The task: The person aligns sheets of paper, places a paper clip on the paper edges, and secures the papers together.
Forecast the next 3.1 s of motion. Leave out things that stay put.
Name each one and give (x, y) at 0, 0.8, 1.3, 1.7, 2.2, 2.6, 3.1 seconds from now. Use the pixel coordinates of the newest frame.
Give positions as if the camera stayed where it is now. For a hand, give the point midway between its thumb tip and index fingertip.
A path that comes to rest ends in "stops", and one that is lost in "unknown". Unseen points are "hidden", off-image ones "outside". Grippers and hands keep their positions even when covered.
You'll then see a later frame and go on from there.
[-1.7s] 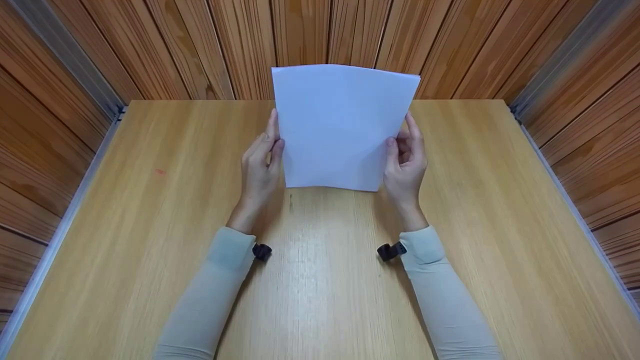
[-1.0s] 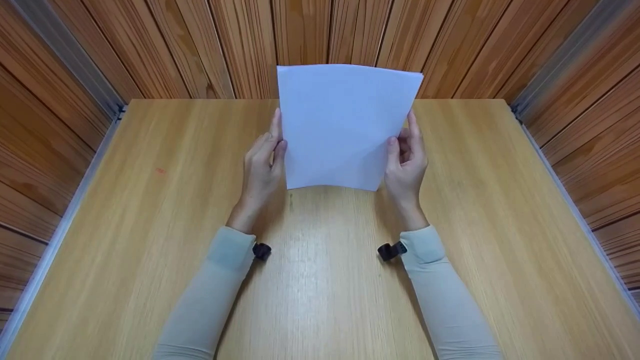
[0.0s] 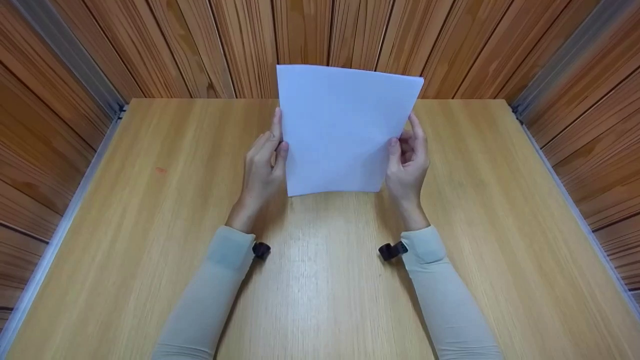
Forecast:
right hand: (407, 128) (407, 127) (407, 127) (412, 124) (415, 119) (426, 101) (425, 77)

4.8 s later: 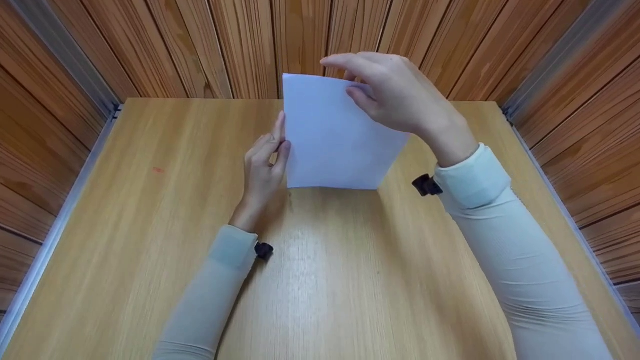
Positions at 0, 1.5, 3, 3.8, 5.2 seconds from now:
right hand: (340, 77) (317, 89) (307, 92) (315, 91) (338, 89)

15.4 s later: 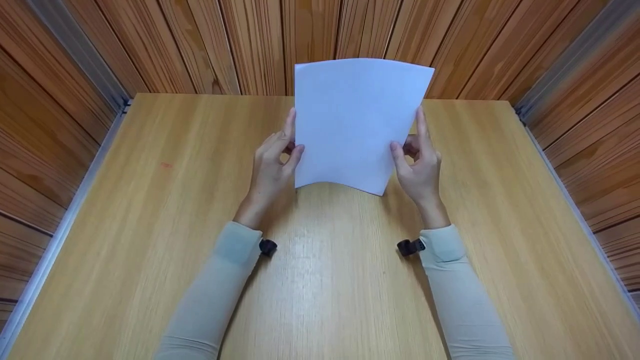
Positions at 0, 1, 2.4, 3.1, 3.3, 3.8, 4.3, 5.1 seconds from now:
stack of white paper sheets: (353, 123) (353, 120) (352, 116) (348, 123) (346, 125) (341, 127) stops
left hand: (305, 133) (305, 134) (308, 146) (300, 132) (298, 131) (292, 126) (290, 126) (287, 123)
right hand: (411, 127) (405, 131) (404, 133) (400, 135) (398, 136) (395, 137) stops

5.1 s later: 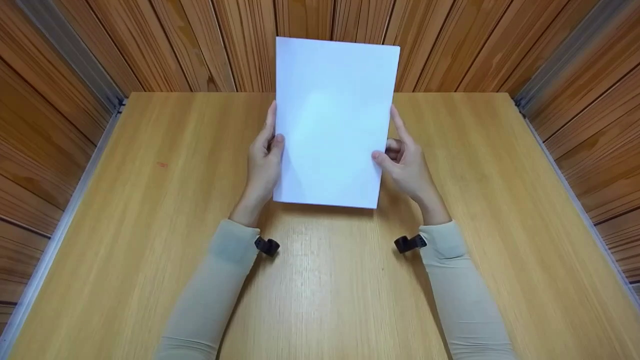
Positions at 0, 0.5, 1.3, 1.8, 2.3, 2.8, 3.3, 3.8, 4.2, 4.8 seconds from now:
stack of white paper sheets: (332, 123) (337, 124) (345, 127) stops
right hand: (387, 131) (395, 126) (399, 125) (401, 124) stops

